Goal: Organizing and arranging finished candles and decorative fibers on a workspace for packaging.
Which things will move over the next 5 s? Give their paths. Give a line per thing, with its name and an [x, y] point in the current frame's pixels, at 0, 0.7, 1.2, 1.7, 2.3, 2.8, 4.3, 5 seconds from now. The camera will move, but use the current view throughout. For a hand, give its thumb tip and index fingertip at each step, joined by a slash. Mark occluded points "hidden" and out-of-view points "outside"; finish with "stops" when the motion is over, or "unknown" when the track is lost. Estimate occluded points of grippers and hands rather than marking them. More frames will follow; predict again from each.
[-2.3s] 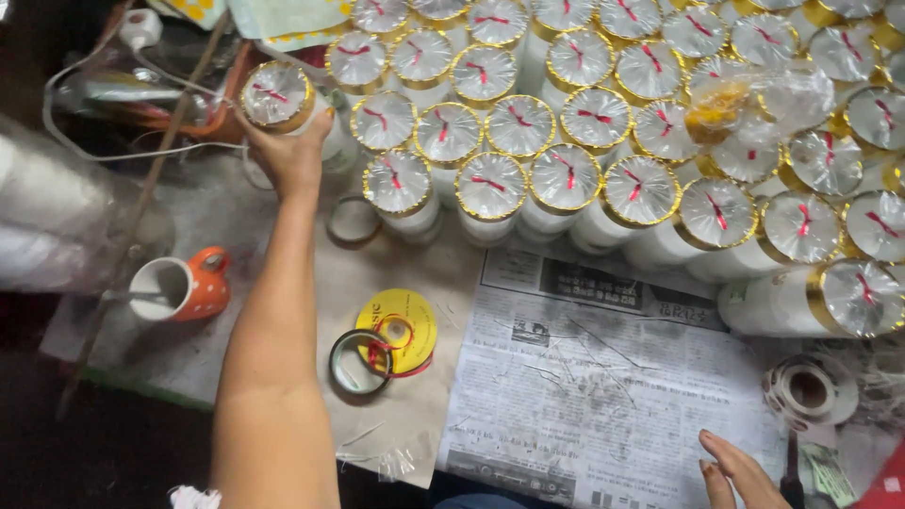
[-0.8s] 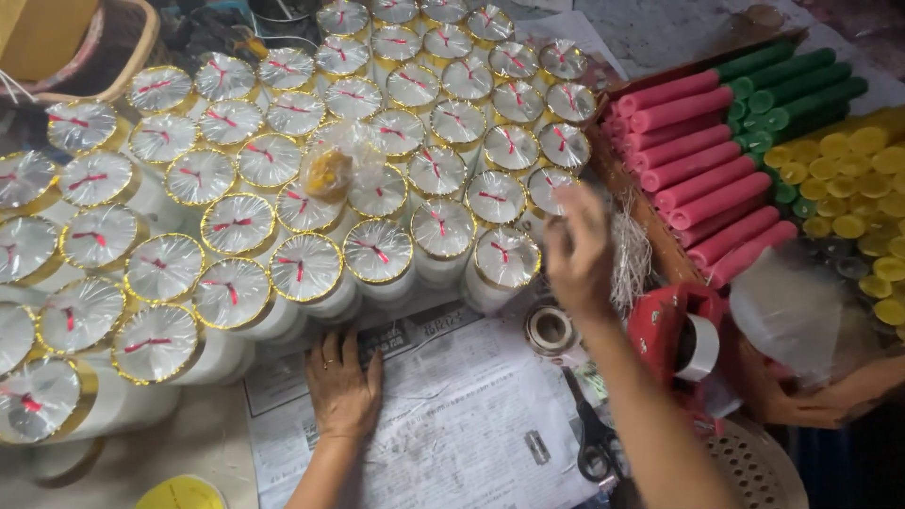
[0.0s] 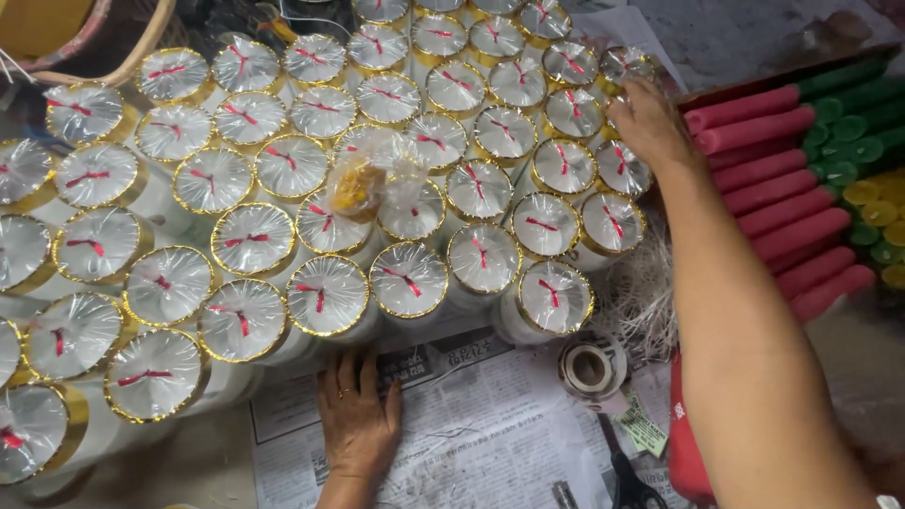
right hand: [616, 102]/[615, 86] [658, 119]/[659, 100] [619, 248]/[616, 205] [547, 309]/[549, 242] [576, 113]/[584, 75] [549, 78]/[558, 68] [492, 240]/[474, 201] [428, 264]/[423, 238]

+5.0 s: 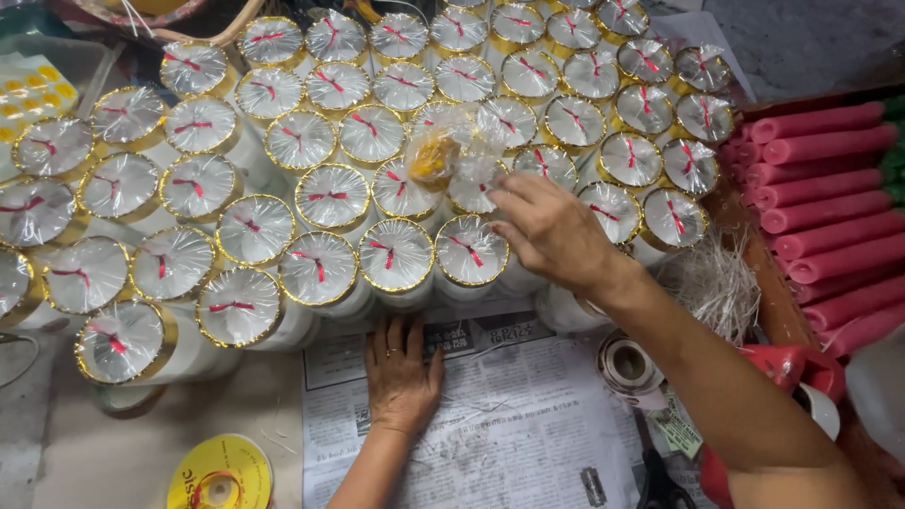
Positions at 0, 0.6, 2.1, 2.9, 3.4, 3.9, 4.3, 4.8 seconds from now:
right hand: [490, 234]/[488, 208] [509, 94]/[506, 66] [525, 46]/[514, 29] [475, 73]/[465, 46] [474, 73]/[480, 22] [465, 83]/[471, 30] [444, 92]/[445, 56] [392, 278]/[377, 228]

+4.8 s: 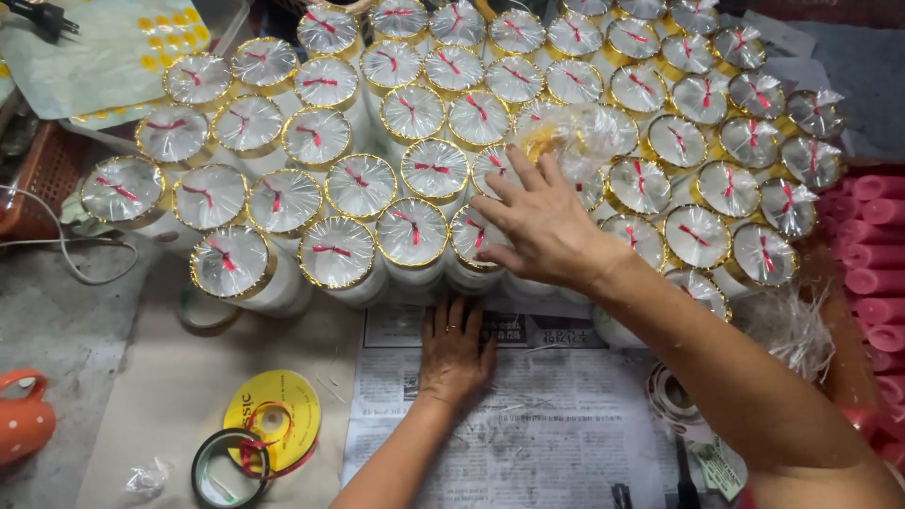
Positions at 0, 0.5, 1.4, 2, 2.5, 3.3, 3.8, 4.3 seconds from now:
right hand: [478, 256]/[475, 206] [417, 221]/[425, 187] [491, 104]/[510, 80] [523, 61]/[536, 83] [458, 56]/[457, 35] [413, 139]/[408, 131] [416, 137]/[407, 126] [370, 141]/[388, 118]

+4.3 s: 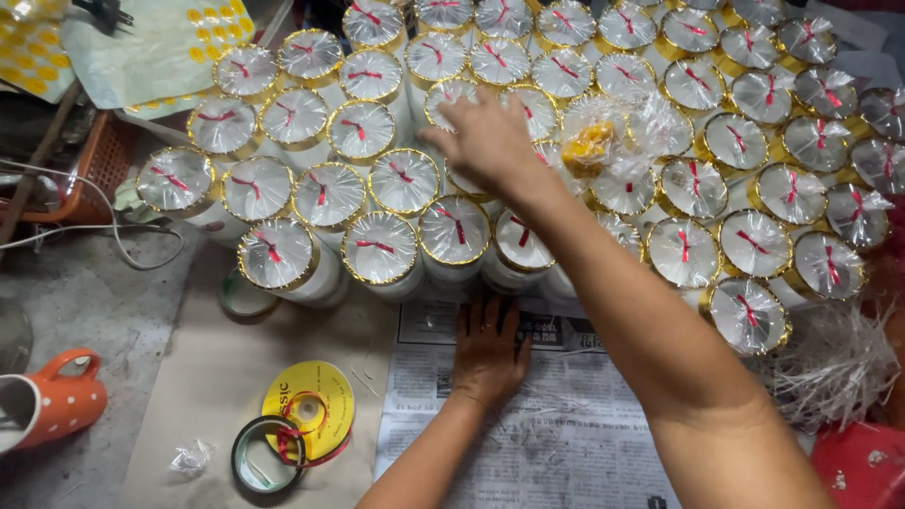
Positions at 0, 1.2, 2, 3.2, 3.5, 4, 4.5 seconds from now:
left hand: [530, 339]/[515, 305] [524, 335]/[513, 300] [526, 339]/[515, 298] [521, 339]/[510, 300] [519, 338]/[508, 298] [522, 337]/[513, 285] [488, 309]/[474, 267]
right hand: [416, 133]/[432, 110] [312, 185]/[331, 189] [338, 115]/[338, 66] [309, 145]/[304, 136] [270, 211]/[257, 177] [263, 298]/[244, 210] [182, 263]/[191, 220]

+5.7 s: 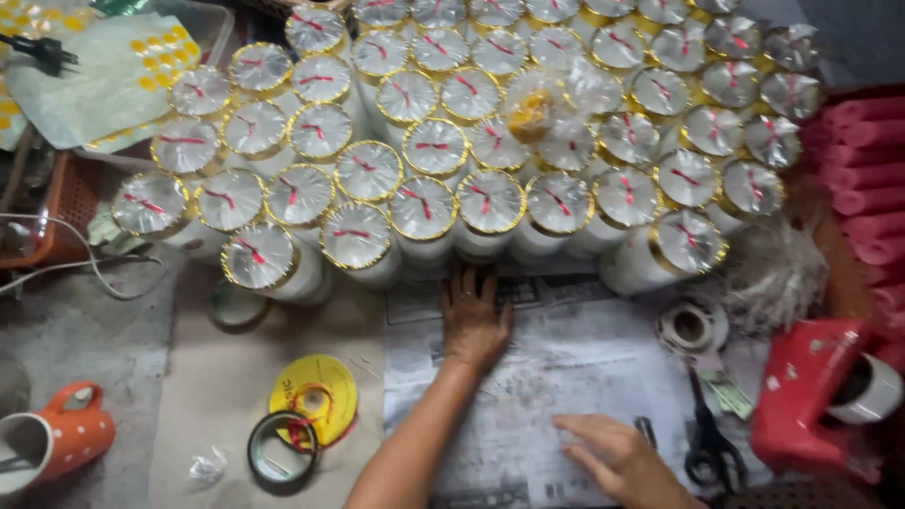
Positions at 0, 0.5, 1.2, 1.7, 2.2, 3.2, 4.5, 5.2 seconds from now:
black scissors: [707, 436] [707, 436] [707, 436] [707, 436] [699, 434] [659, 410] [666, 420] [689, 430]
small green paper label sheet: [730, 396] [730, 396] [730, 396] [730, 396] [730, 396] [730, 396] [730, 396] [720, 379]
left hand: [510, 305]/[493, 276] [523, 396]/[513, 362] [490, 487]/[488, 465] [451, 496]/[451, 474] [491, 500]/[492, 485] [499, 502]/[504, 488] outside outside
right hand: [569, 453]/[556, 424] [660, 276]/[704, 217] [491, 359]/[500, 326] [647, 414]/[650, 411] [748, 467]/[736, 451] [670, 415]/[665, 423] [676, 436]/[686, 432] [745, 400]/[736, 381]

